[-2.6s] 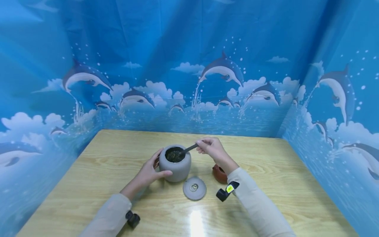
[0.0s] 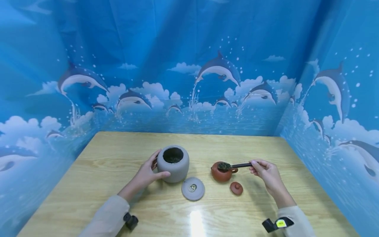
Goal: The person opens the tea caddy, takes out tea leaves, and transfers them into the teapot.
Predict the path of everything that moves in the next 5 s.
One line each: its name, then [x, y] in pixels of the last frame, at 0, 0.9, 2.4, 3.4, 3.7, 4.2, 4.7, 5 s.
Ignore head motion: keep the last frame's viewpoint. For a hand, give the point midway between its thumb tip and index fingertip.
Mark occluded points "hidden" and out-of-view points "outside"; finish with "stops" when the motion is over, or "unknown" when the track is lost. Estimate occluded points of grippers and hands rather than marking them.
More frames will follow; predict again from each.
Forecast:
black tea scoop: [238, 166] [237, 166] [233, 162] [236, 162] [236, 155] [222, 149] [203, 148] [195, 149]
right hand: [251, 161] [249, 160] [239, 155] [245, 154] [248, 150] [235, 144] [216, 142] [206, 142]

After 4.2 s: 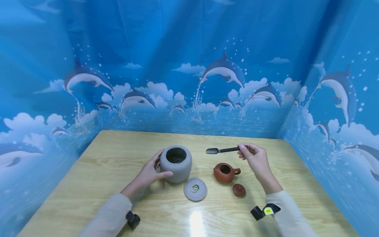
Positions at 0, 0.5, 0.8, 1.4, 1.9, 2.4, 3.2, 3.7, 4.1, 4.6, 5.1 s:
black tea scoop: [225, 150] [207, 148] [198, 149] [188, 151] [185, 152] [183, 153] [181, 156] [184, 155] [186, 153] [188, 153] [190, 152]
right hand: [238, 146] [219, 142] [210, 143] [193, 144] [186, 146] [182, 150] [184, 150] [190, 148] [195, 147] [199, 148] [201, 147]

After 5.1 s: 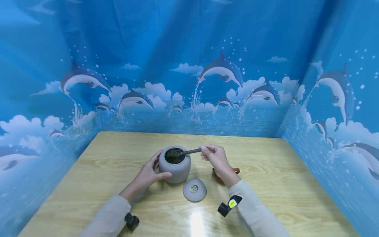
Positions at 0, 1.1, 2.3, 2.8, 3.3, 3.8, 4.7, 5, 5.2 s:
black tea scoop: [188, 152] [209, 152] [240, 168] [240, 168] [237, 166] [235, 164] stops
right hand: [200, 148] [223, 148] [254, 165] [253, 163] [247, 159] [242, 157] stops

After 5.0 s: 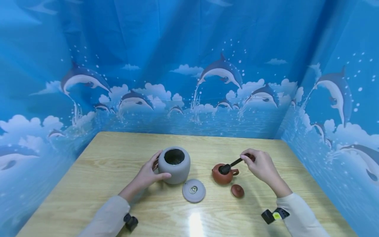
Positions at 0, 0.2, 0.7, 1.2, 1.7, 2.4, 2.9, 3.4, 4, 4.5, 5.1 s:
black tea scoop: [234, 163] [235, 163] [243, 161] [252, 164] [255, 170] [252, 172] [252, 172] [252, 173] [252, 173] [259, 176] [259, 176]
right hand: [241, 156] [242, 156] [254, 155] [264, 164] [267, 173] [264, 180] [264, 181] [264, 181] [264, 181] [266, 176] [260, 174]

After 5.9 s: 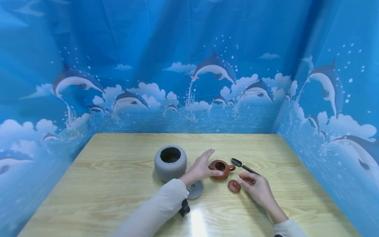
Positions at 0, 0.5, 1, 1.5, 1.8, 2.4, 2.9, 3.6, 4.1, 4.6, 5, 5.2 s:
small red clay teapot lid: [234, 186] [234, 187] [234, 187] [234, 186] [234, 182] [226, 167] [221, 165] stops
left hand: [218, 160] [219, 168] [219, 168] [219, 168] [219, 168] [219, 168] [219, 168] [219, 168] [218, 169] [219, 166] [214, 156] [209, 151]
right hand: [239, 178] [235, 183] [233, 185] [233, 185] [233, 180] [225, 166] [219, 163] [219, 164] [219, 165] [221, 161] [222, 155] [221, 155]

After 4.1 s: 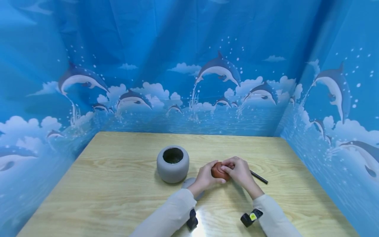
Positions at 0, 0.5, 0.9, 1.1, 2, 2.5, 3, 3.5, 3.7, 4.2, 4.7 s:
left hand: [221, 170] [221, 168] [217, 158] [212, 153] [177, 146] [169, 153] unknown
right hand: [222, 166] [223, 163] [225, 157] [224, 157] [203, 170] [195, 180] [192, 188] stops

